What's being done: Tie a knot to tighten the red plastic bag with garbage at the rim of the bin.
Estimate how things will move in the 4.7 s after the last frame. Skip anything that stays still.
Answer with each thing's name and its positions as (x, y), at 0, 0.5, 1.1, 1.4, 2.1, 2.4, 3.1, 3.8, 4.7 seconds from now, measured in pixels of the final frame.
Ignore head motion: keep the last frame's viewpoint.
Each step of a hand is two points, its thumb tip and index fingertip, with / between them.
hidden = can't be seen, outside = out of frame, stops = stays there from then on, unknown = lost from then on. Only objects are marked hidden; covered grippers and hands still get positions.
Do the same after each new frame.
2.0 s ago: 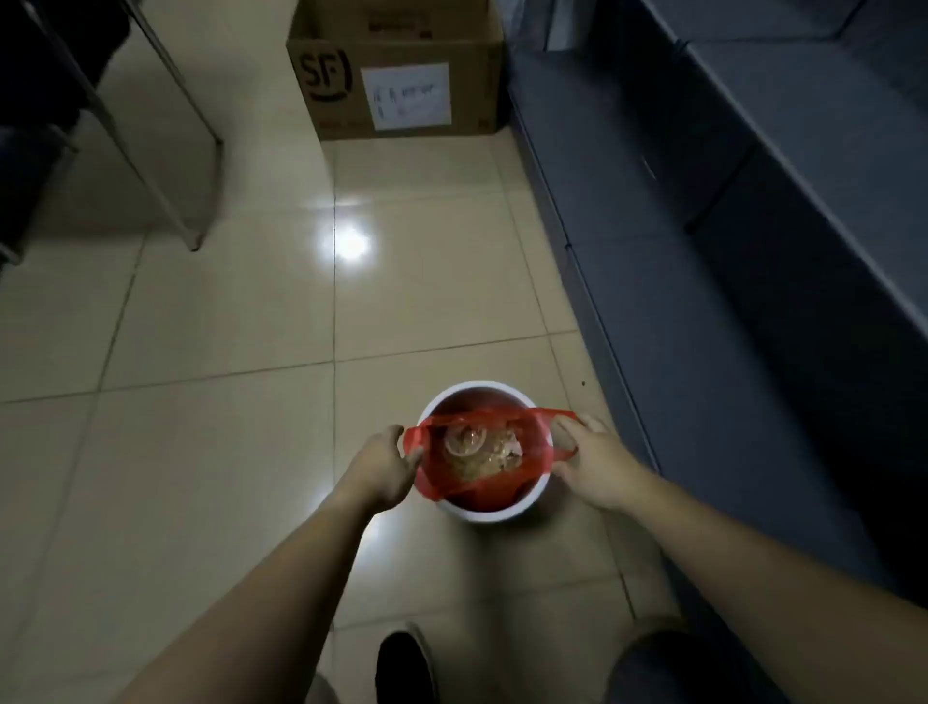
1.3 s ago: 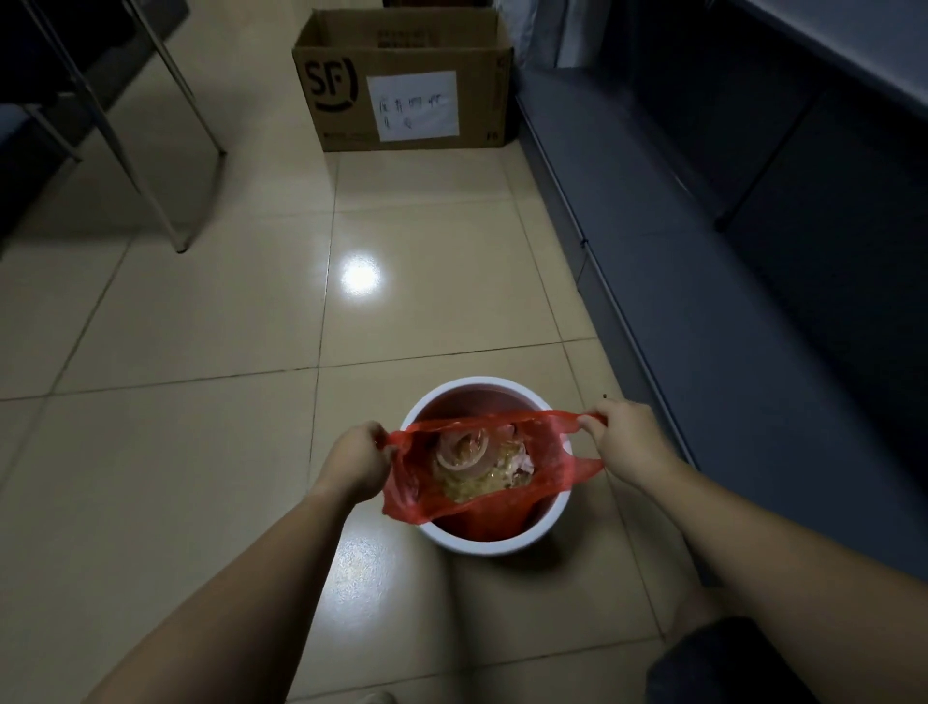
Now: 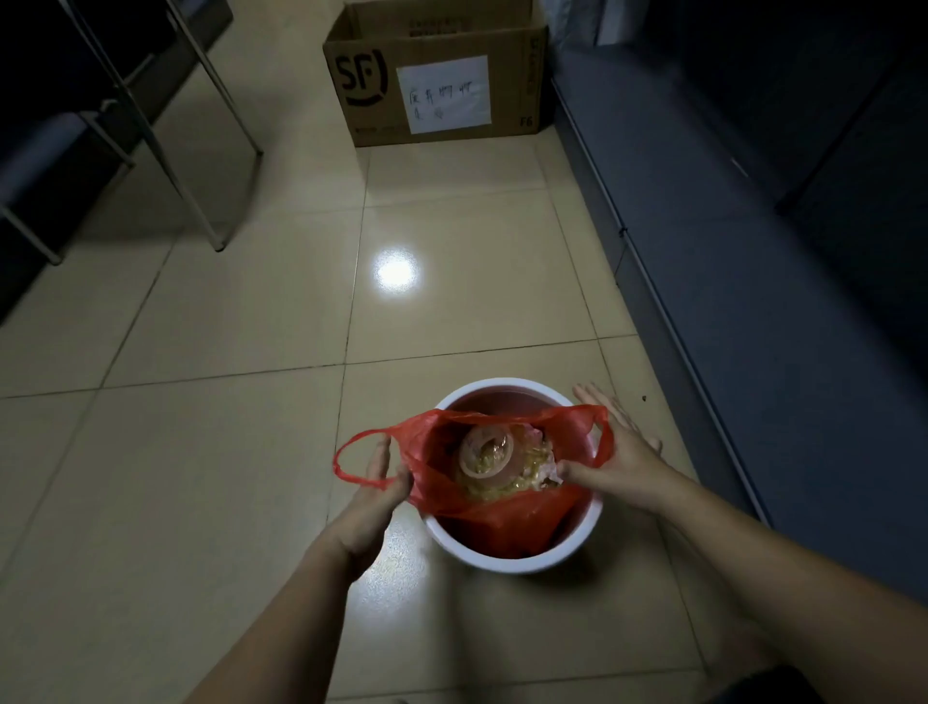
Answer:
red plastic bag filled with garbage: (500, 476) (503, 482) (513, 488) (509, 487) (511, 494) (508, 495) (502, 497) (499, 495) (511, 488)
left hand: (409, 463)/(392, 433) (398, 402)/(428, 408) (475, 410)/(490, 420) (492, 432)/(511, 431) (515, 426)/(517, 417) (510, 425)/(501, 442) (500, 431)/(487, 440) (491, 428)/(499, 451) (450, 416)/(465, 423)
right hand: (553, 468)/(574, 383) (576, 401)/(563, 431) (538, 394)/(532, 418) (531, 409)/(515, 420) (513, 430)/(511, 447) (507, 438)/(516, 379) (514, 437)/(499, 441) (518, 468)/(500, 423) (600, 457)/(592, 454)

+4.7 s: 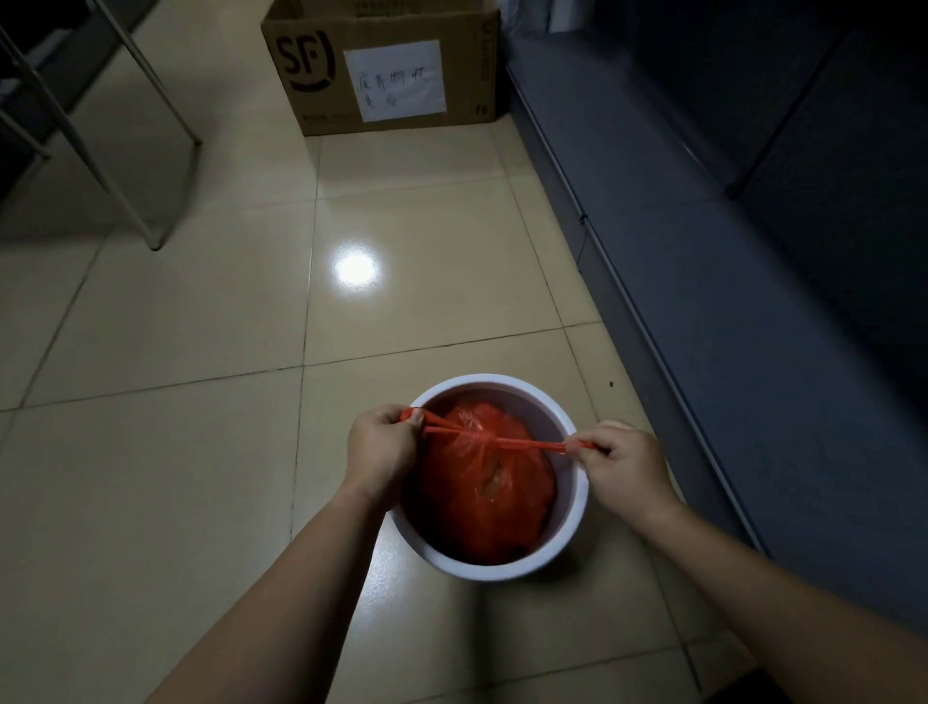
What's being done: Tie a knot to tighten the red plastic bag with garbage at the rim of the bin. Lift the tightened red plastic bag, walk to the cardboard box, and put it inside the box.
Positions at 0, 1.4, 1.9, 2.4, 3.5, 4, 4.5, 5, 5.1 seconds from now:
red plastic bag filled with garbage: (484, 486) (491, 504) (482, 498) (463, 438) hidden hidden outside outside outside
left hand: (417, 415)/(433, 421) (467, 448)/(486, 405) (436, 542)/(406, 421) (444, 515)/(405, 375) unknown
right hand: (574, 448)/(566, 445) (461, 408)/(466, 437) (466, 424)/(466, 437) (450, 293)/(447, 318) unknown

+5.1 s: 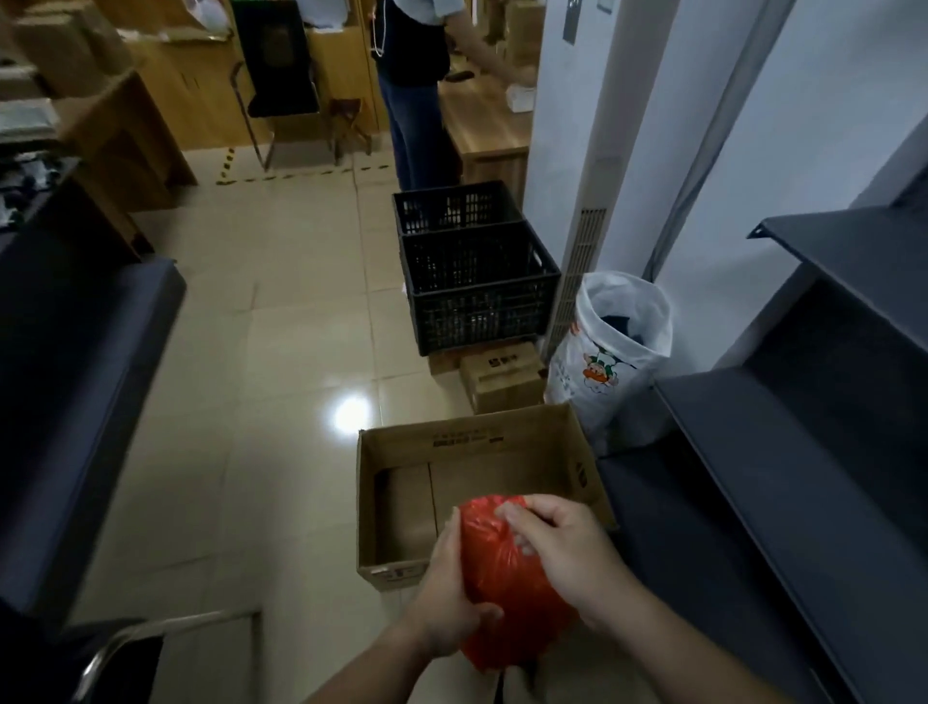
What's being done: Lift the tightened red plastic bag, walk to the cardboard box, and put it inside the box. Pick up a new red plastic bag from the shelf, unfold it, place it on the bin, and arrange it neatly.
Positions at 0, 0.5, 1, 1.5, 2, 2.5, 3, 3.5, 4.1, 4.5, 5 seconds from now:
red plastic bag filled with garbage: (510, 585) (472, 429) (472, 471) (472, 469) hidden hidden hidden hidden hidden hidden hidden
left hand: (505, 611)/(454, 503) (482, 461)/(452, 427) (478, 484)/(462, 465) (484, 487)/(465, 469) (738, 461)/(744, 423) unknown
right hand: (504, 500)/(490, 505) (471, 420)/(466, 428) (471, 460)/(468, 463) (480, 474)/(485, 469) (781, 495)/(813, 497) unknown

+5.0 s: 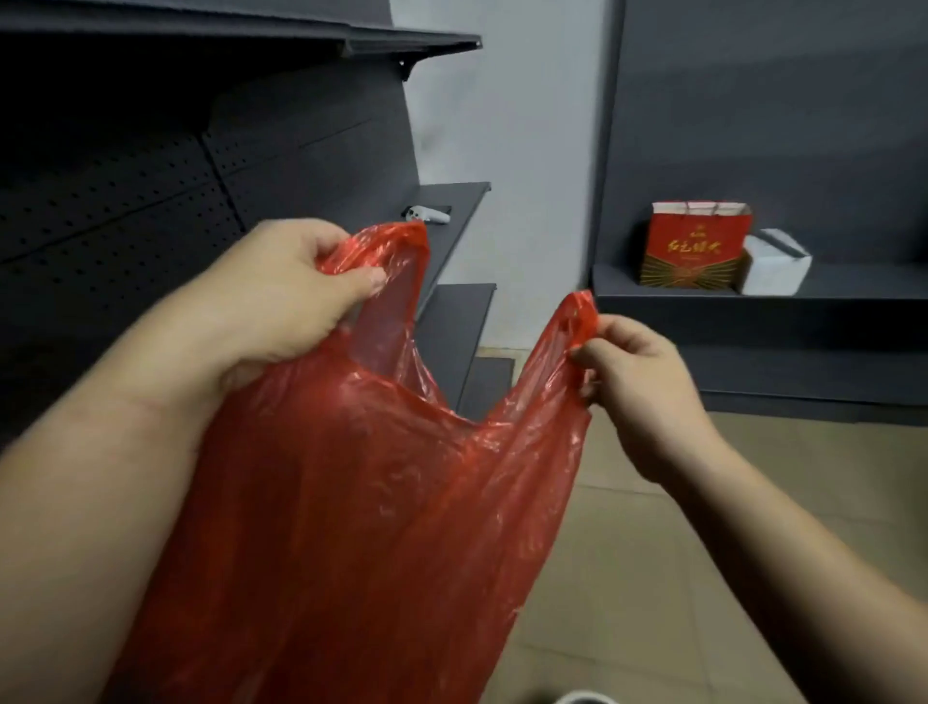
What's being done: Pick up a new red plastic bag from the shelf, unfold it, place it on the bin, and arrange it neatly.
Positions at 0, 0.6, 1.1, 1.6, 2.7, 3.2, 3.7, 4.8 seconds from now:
empty red plastic bag: (377, 523) outside outside outside outside outside outside outside
left hand: (380, 268)/(368, 290) (579, 618)/(587, 624) (591, 679)/(600, 675) (566, 696)/(582, 694) outside outside/(547, 698) outside outside/(533, 690)
right hand: (581, 362)/(561, 352) (815, 656)/(808, 665) (709, 703)/outside outside outside outside outside outside

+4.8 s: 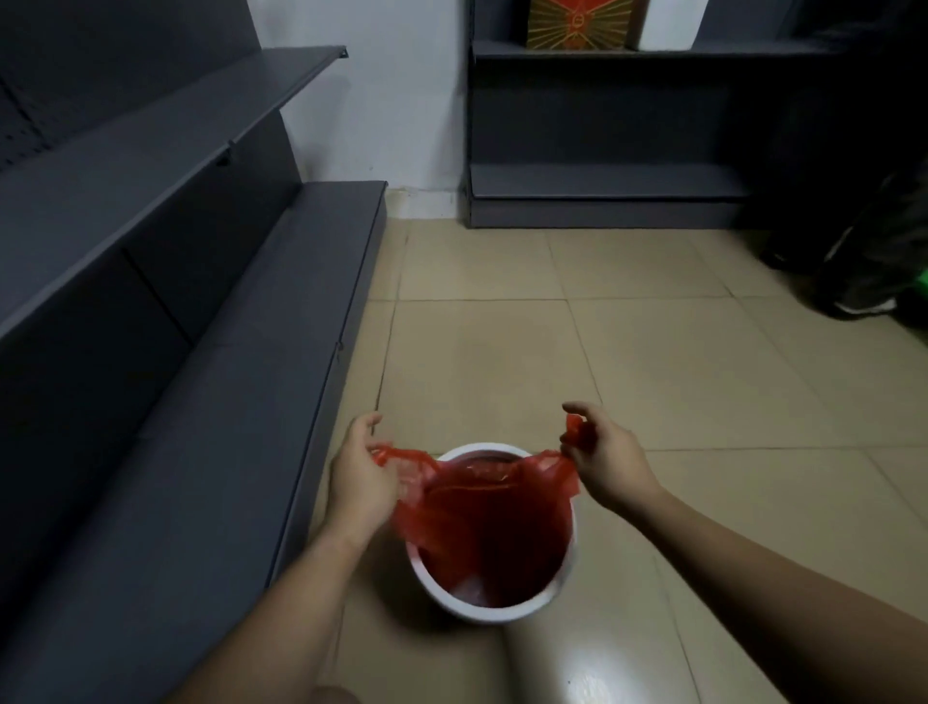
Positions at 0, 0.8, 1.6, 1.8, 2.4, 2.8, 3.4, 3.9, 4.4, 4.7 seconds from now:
empty red plastic bag: (490, 520) (502, 522) (487, 556) (488, 568) (481, 566) (480, 567) (481, 564) (485, 561) (492, 547) (494, 547)
left hand: (391, 460)/(383, 415) (447, 529)/(431, 495) (394, 601)/(403, 594) (387, 632)/(396, 621) (361, 651)/(394, 633) (388, 634)/(412, 604) (403, 605)/(399, 591) (408, 528)/(411, 526) (413, 484)/(414, 486) (418, 489)/(423, 481)
right hand: (569, 444)/(562, 411) (562, 494)/(561, 473) (594, 590)/(592, 576) (590, 616)/(585, 605) (577, 604)/(575, 597) (585, 617)/(581, 599) (581, 563)/(582, 568) (565, 526)/(564, 524) (562, 490)/(566, 485) (614, 470)/(617, 477)

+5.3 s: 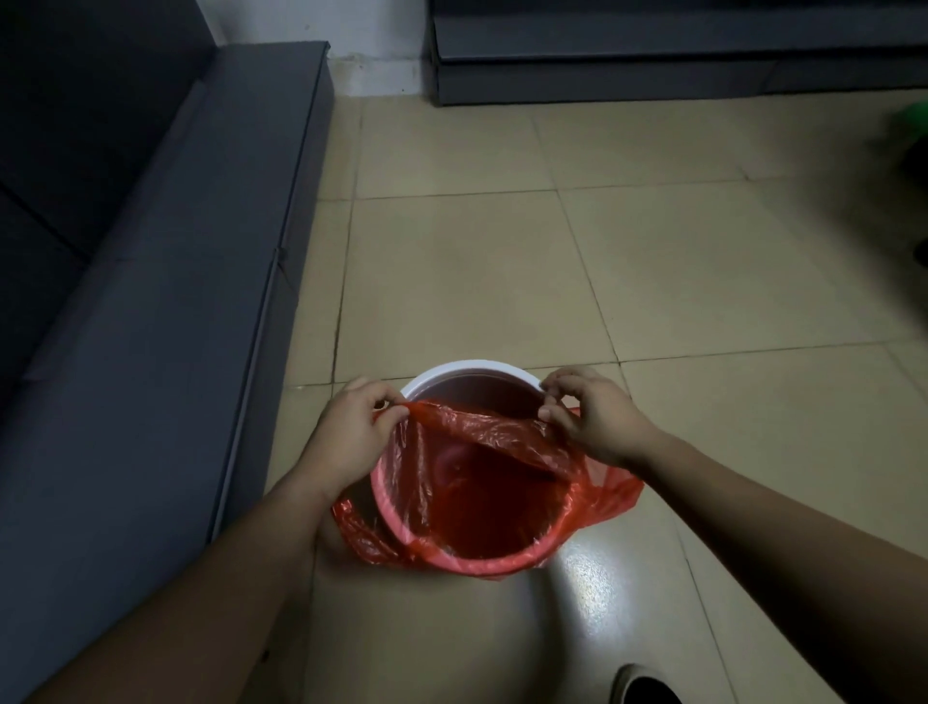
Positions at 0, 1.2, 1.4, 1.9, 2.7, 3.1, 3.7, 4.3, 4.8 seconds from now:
empty red plastic bag: (478, 491) (473, 471) (475, 473) (472, 469) (478, 469) stops
left hand: (404, 409)/(407, 411) (414, 373)/(408, 390) (418, 378)/(408, 396) (384, 451)/(367, 436) (373, 457)/(362, 446) (370, 467)/(356, 457) (377, 499)/(381, 509) (383, 493)/(387, 506) (380, 516)/(378, 527)
right hand: (541, 413)/(551, 415) (525, 365)/(534, 382) (529, 377)/(538, 393) (545, 418)/(603, 464) (617, 487)/(621, 503) (611, 472)/(617, 447) (589, 498)/(590, 514) (598, 479)/(601, 495) (577, 503)/(573, 540)

